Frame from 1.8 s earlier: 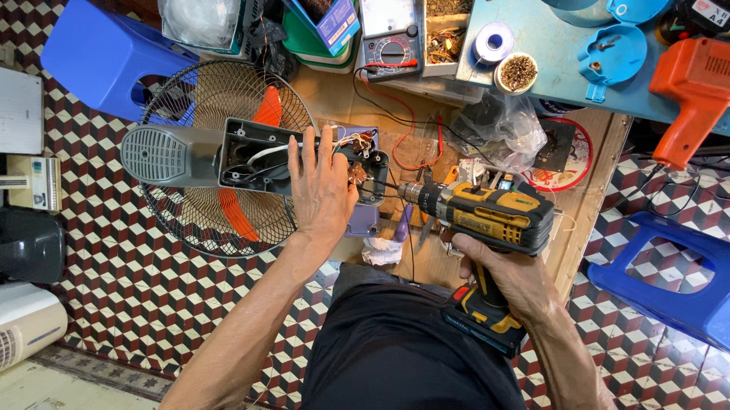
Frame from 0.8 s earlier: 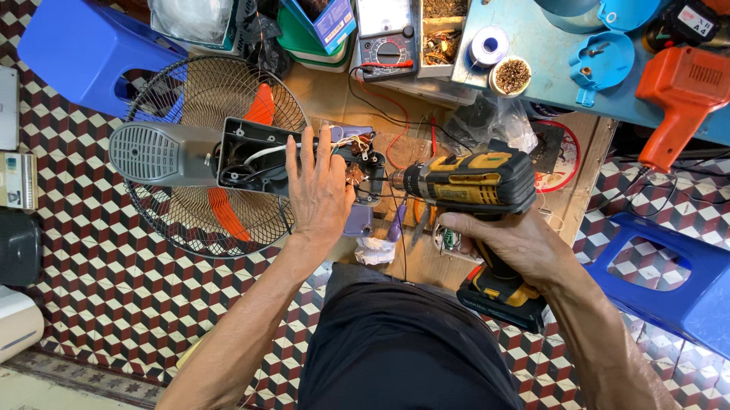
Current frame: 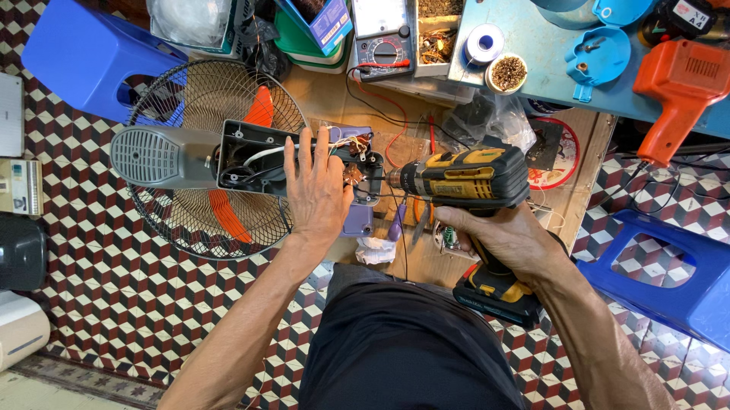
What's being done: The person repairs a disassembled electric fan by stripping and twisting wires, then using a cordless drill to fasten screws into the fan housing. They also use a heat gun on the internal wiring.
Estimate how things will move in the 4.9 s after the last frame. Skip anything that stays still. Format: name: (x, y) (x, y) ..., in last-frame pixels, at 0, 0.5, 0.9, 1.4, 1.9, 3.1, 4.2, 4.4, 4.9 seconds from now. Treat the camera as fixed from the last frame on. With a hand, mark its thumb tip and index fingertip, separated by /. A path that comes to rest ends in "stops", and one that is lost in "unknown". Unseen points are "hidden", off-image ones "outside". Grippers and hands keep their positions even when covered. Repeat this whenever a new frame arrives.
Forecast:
yellow and black cordless drill: (474, 197) (473, 198) (469, 200) (419, 182) (495, 240) (603, 329) (435, 272) (438, 263) (451, 260)
grey electric fan with orange blades: (222, 158) (222, 158) (221, 158) (223, 128) (219, 146) (236, 208) stops
left hand: (348, 186)/(336, 171) (349, 187)/(336, 172) (347, 187)/(334, 169) (334, 177)/(321, 159) (341, 183)/(326, 160) (341, 235)/(339, 237) (383, 249)/(369, 215) (384, 255)/(373, 220) (373, 242)/(363, 231)
right hand: (439, 213)/(440, 208) (438, 212)/(441, 209) (433, 220)/(433, 205) (390, 205)/(396, 158) (462, 243)/(466, 233) (585, 321)/(585, 304) (415, 288)/(421, 281) (415, 275)/(421, 269) (426, 267)/(431, 264)

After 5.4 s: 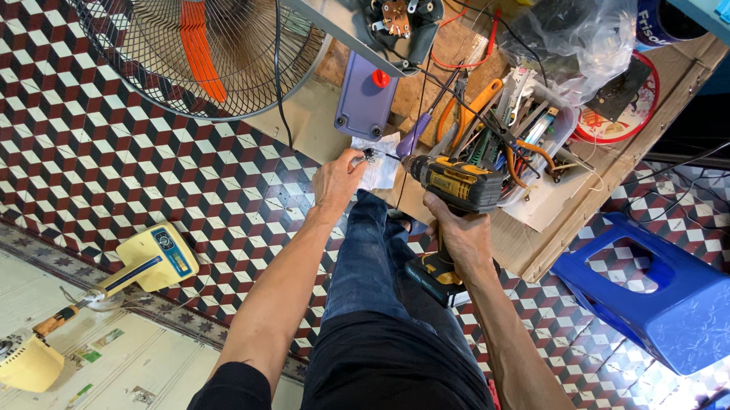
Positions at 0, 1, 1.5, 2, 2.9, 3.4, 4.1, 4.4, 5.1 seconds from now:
yellow and black cordless drill: (456, 196) (469, 242) (479, 258) (490, 263) (505, 255) (531, 247) (533, 177) (531, 141) (527, 116)
grey electric fan with orange blades: (214, 34) (214, 34) (214, 34) (214, 34) (214, 34) (214, 34) outside outside outside
small black screw: (366, 156) (370, 175) (378, 192) (383, 190) (386, 169) (421, 124) hidden hidden hidden
left hand: (372, 159)/(365, 147) (362, 168)/(374, 169) (372, 183)/(382, 186) (374, 183)/(384, 183) (374, 169)/(385, 166) (408, 122)/(422, 122) (353, 57)/(352, 36) (351, 64)/(349, 51) (359, 72)/(353, 73)
right hand: (427, 198)/(431, 199) (441, 250)/(440, 238) (451, 267)/(448, 256) (460, 269)/(455, 263) (477, 260)/(471, 246) (498, 249)/(492, 232) (492, 182)/(491, 169) (485, 146)/(481, 153) (471, 128)/(472, 136)

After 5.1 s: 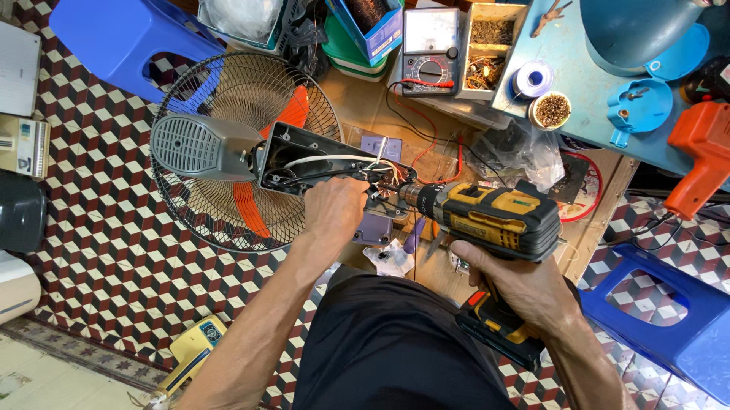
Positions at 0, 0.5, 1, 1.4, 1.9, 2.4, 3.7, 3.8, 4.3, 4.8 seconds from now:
yellow and black cordless drill: (496, 231) (495, 218) (496, 204) (497, 200) (490, 209) (493, 211) (483, 214) (483, 213) (476, 212) (475, 207)
left hand: (366, 196)/(361, 196) (372, 207)/(362, 194) (363, 214)/(357, 200) (363, 212)/(365, 185) (361, 207)/(373, 174) (366, 180)/(369, 176) stops
right hand: (456, 247)/(460, 245) (454, 234)/(458, 219) (458, 223)/(462, 214) (457, 222)/(461, 212) (452, 231)/(455, 205) (455, 232)/(463, 219) (442, 235)/(447, 215) (443, 234)/(450, 226) (437, 232)/(445, 218) (437, 228)/(438, 197)

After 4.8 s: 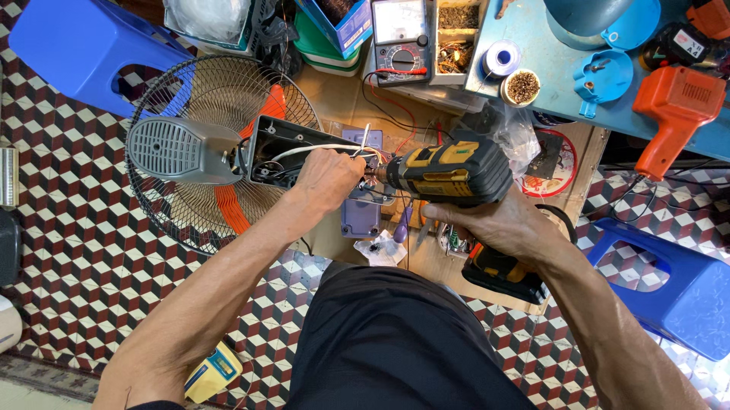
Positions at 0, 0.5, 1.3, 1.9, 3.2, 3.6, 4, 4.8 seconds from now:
yellow and black cordless drill: (459, 188) (453, 187) (446, 178) (444, 176) (477, 219) (477, 217) (477, 216) (478, 190)
left hand: (346, 174)/(349, 170) (347, 174)/(348, 172) (350, 173)/(350, 171) (348, 176)/(349, 174) (336, 175)/(332, 171) stops
right hand: (423, 211)/(422, 183) (427, 219)/(420, 179) (426, 218)/(414, 177) (426, 217)/(418, 175) (443, 229)/(443, 229) (442, 229)/(446, 235) (443, 229)/(442, 231) (449, 218)/(451, 202)

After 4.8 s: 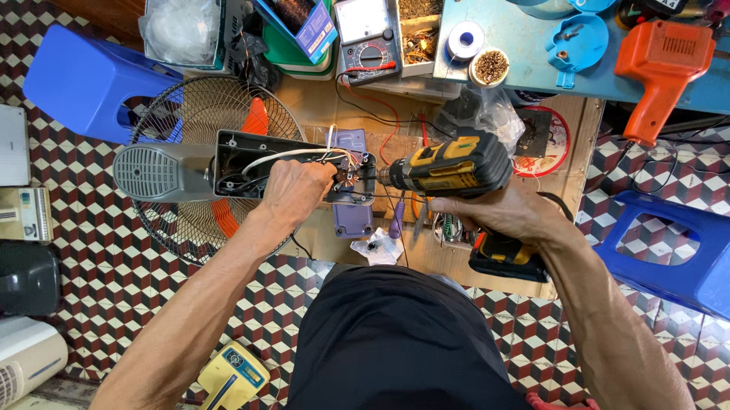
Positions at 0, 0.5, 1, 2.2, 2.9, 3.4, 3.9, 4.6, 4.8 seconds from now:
yellow and black cordless drill: (462, 178) (451, 178) (517, 208) (502, 329) (578, 349) (566, 309) (546, 265) (560, 250) (560, 250)
left hand: (326, 178)/(324, 177) (327, 179)/(324, 180) (338, 194)/(334, 186) (552, 182)/(544, 200) (596, 264)/(575, 247) (435, 270)/(446, 256) (310, 207)/(314, 196) (345, 176)/(340, 163) (339, 175)/(334, 163)
right hand: (434, 209)/(438, 193) (428, 218)/(415, 181) (502, 222)/(509, 205) (522, 294)/(544, 271) (542, 343)/(572, 330) (570, 286)/(551, 278) (525, 247)/(517, 251) (620, 138)/(663, 135) (623, 94)/(694, 84)

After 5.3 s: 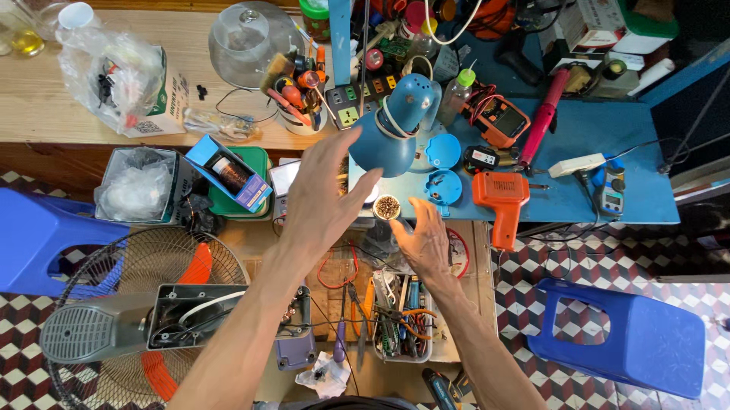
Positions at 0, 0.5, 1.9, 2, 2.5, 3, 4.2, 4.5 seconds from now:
blue spool of solder wire: (365, 197) (365, 199) (352, 205) (333, 201) (301, 205) (295, 205) (281, 202) (281, 202)
small round tin of soldering flux: (387, 207) (402, 207) (426, 204) (428, 204) (427, 204) (427, 204) (428, 204) hidden
blue desk lamp: (394, 129) (394, 129) (394, 129) (394, 129) (394, 129) (393, 141) (362, 172) (360, 163)
left hand: (374, 171)/(355, 131) (363, 210)/(347, 189) (362, 210)/(349, 189) (340, 208)/(327, 188) (308, 214)/(296, 190) (306, 215)/(291, 186) (390, 183)/(357, 117) (376, 168)/(361, 116)
right hand: (392, 223)/(413, 197) (394, 218)/(407, 192) (419, 221)/(425, 205) (420, 225)/(426, 210) (436, 139)/(461, 94) (427, 114)/(440, 99) (416, 211)/(438, 184) (391, 209)/(397, 185)

